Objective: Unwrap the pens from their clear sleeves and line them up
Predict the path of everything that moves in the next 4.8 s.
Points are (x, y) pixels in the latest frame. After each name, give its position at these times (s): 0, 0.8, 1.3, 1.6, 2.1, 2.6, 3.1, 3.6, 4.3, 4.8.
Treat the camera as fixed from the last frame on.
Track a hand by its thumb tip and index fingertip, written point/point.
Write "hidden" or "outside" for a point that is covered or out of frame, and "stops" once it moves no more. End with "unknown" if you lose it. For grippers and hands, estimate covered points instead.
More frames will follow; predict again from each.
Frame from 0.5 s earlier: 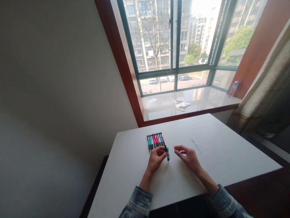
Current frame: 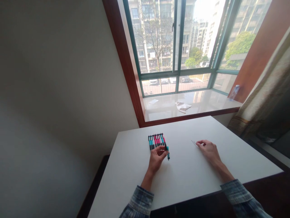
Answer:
teal pen with black clicker: (168, 153) (168, 153) (167, 153) (167, 152) (167, 154) (168, 154) (169, 153) (170, 157) (173, 155) (174, 154)
black pen grip section: (166, 147) (167, 147) (167, 147) (165, 146) (166, 148) (166, 149) (167, 149) (168, 149) (172, 147) (173, 146)
thin ink refill: (193, 143) (193, 143) (193, 143) (192, 144) (189, 145) (174, 140) (169, 145) (172, 144) (177, 140) (179, 139)
left hand: (170, 151)/(169, 149) (170, 150)/(169, 148) (170, 150)/(169, 147) (169, 149)/(167, 146) (169, 151)/(168, 148) (170, 153)/(169, 150) (170, 153)/(168, 150) (172, 154)/(171, 152) (176, 152)/(174, 151) (177, 151)/(175, 149)
right hand: (197, 143)/(197, 144) (173, 143)/(171, 141) (170, 146)/(168, 146) (188, 144)/(189, 143) (194, 147)/(193, 148) (173, 142)/(173, 142) (181, 144)/(181, 143) (189, 138)/(189, 139) (180, 135)/(179, 132) (179, 136)/(178, 132)

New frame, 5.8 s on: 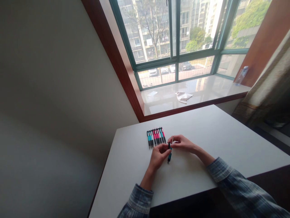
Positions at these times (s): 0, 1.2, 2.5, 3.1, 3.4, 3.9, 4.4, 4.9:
teal pen with black clicker: (170, 155) (159, 147) (163, 147) stops
black pen grip section: (169, 145) (175, 132) (169, 143) stops
left hand: (174, 150)/(172, 149) (161, 146)/(163, 144) (164, 147)/(166, 144) stops
right hand: (171, 146)/(169, 145) (177, 132)/(174, 130) (171, 141)/(171, 142) (172, 141)/(171, 141) (171, 143)/(170, 141) (171, 142)/(171, 141) (171, 142)/(171, 142) (171, 142)/(173, 144)

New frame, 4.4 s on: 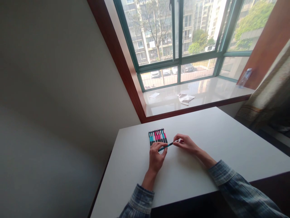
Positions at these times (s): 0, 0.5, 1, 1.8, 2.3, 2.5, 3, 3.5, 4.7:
teal pen with black clicker: (165, 147) (166, 147) (166, 147) (172, 134) (167, 135) (166, 135) (165, 135) (166, 137) hidden
bunch of colored pens: (158, 136) (158, 136) (158, 136) (158, 136) (158, 136) (158, 136) (158, 136) (158, 136) (150, 143)
left hand: (166, 148)/(169, 145) (167, 148)/(169, 146) (167, 148)/(169, 146) (156, 144)/(155, 138) (154, 143)/(151, 137) (154, 143)/(151, 138) (153, 143)/(151, 137) (151, 143)/(149, 138) (140, 148)/(137, 144)
right hand: (173, 143)/(174, 143) (173, 143)/(175, 144) (173, 143)/(177, 146) (176, 136)/(178, 139) (170, 139)/(172, 141) (167, 139)/(170, 141) (166, 138)/(169, 141) (168, 137)/(169, 135) (155, 145)/(154, 142)

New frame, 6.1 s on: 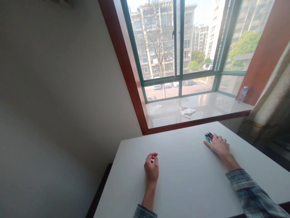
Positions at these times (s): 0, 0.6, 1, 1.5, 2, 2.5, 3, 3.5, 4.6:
teal pen with black grip: (208, 139) (202, 142) stops
teal pen with black clicker: hidden hidden (211, 133) (166, 140) (160, 139) (168, 144) (166, 143) (166, 143) (166, 147)
small silver pen tip: hidden hidden hidden hidden (164, 135) hidden hidden hidden (172, 142)
black pen grip section: hidden hidden hidden hidden (163, 136) (171, 142) (169, 141) (169, 141) (168, 143)
left hand: (156, 156)/(158, 155) (160, 156)/(163, 154) (158, 145)/(161, 145) (161, 139)/(165, 142) (163, 138)/(164, 140) (170, 143)/(170, 147) (168, 142)/(169, 147) (167, 142)/(168, 148) (167, 143)/(168, 152)
right hand: (206, 140)/(214, 136) (210, 138)/(210, 136) (209, 132)/(209, 130) (167, 146)/(163, 146) (169, 140)/(172, 145) (172, 136)/(177, 143) (171, 137)/(172, 141) (170, 138)/(169, 138) (170, 139)/(170, 137)

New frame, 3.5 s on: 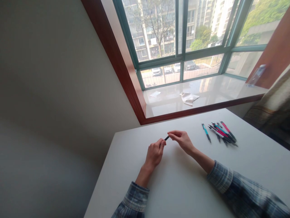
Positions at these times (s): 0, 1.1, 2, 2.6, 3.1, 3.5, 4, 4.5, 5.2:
teal pen with black clicker: (163, 142) (163, 148) (136, 139) (139, 140) (162, 145) stops
small silver pen tip: hidden (171, 137) (157, 137) (154, 138) stops
black pen grip section: (167, 138) (164, 143) (132, 135) (135, 136) (163, 142) (164, 142) (162, 141) stops
left hand: (165, 141)/(166, 147) (165, 143)/(166, 154) (138, 138)/(138, 138) (138, 139)/(142, 138) (164, 145)/(165, 149) (164, 143)/(166, 149) (162, 142)/(164, 148) stops
right hand: (169, 135)/(168, 134) (169, 138)/(168, 134) (155, 141)/(152, 138) (154, 141)/(151, 139) (164, 136)/(175, 142) (164, 136)/(173, 143) (163, 138)/(165, 138) (164, 138)/(164, 130) (165, 137)/(164, 128)

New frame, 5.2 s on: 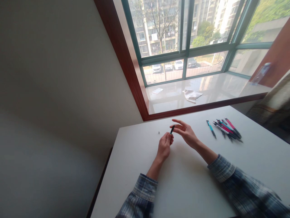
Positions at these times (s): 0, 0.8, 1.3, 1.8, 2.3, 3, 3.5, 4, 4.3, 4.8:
teal pen with black clicker: (170, 135) (171, 136) (172, 135) (163, 132) (152, 131) (149, 131) (154, 130) (161, 133) (159, 134) (158, 136)
black pen grip section: (172, 130) (173, 128) (174, 126) (175, 129) (174, 136) (159, 136) stops
thin ink refill: hidden hidden (173, 131) (163, 125) (149, 122) (146, 123) (154, 123) (166, 126) (174, 122) (167, 135)
left hand: (170, 133)/(173, 140) (171, 132)/(174, 138) (171, 132)/(175, 138) (163, 130)/(168, 132) (149, 128)/(156, 130) (146, 129)/(154, 130) (154, 129)/(159, 132) (164, 133)/(166, 137) (165, 132)/(166, 133) (167, 133)/(167, 135)
right hand: (174, 129)/(172, 121) (174, 129)/(172, 121) (175, 127)/(174, 119) (174, 131)/(173, 126) (176, 141)/(170, 135) (161, 140)/(158, 124) (162, 131)/(161, 127) (165, 130)/(164, 130) (175, 121)/(174, 121) (168, 139)/(167, 136)

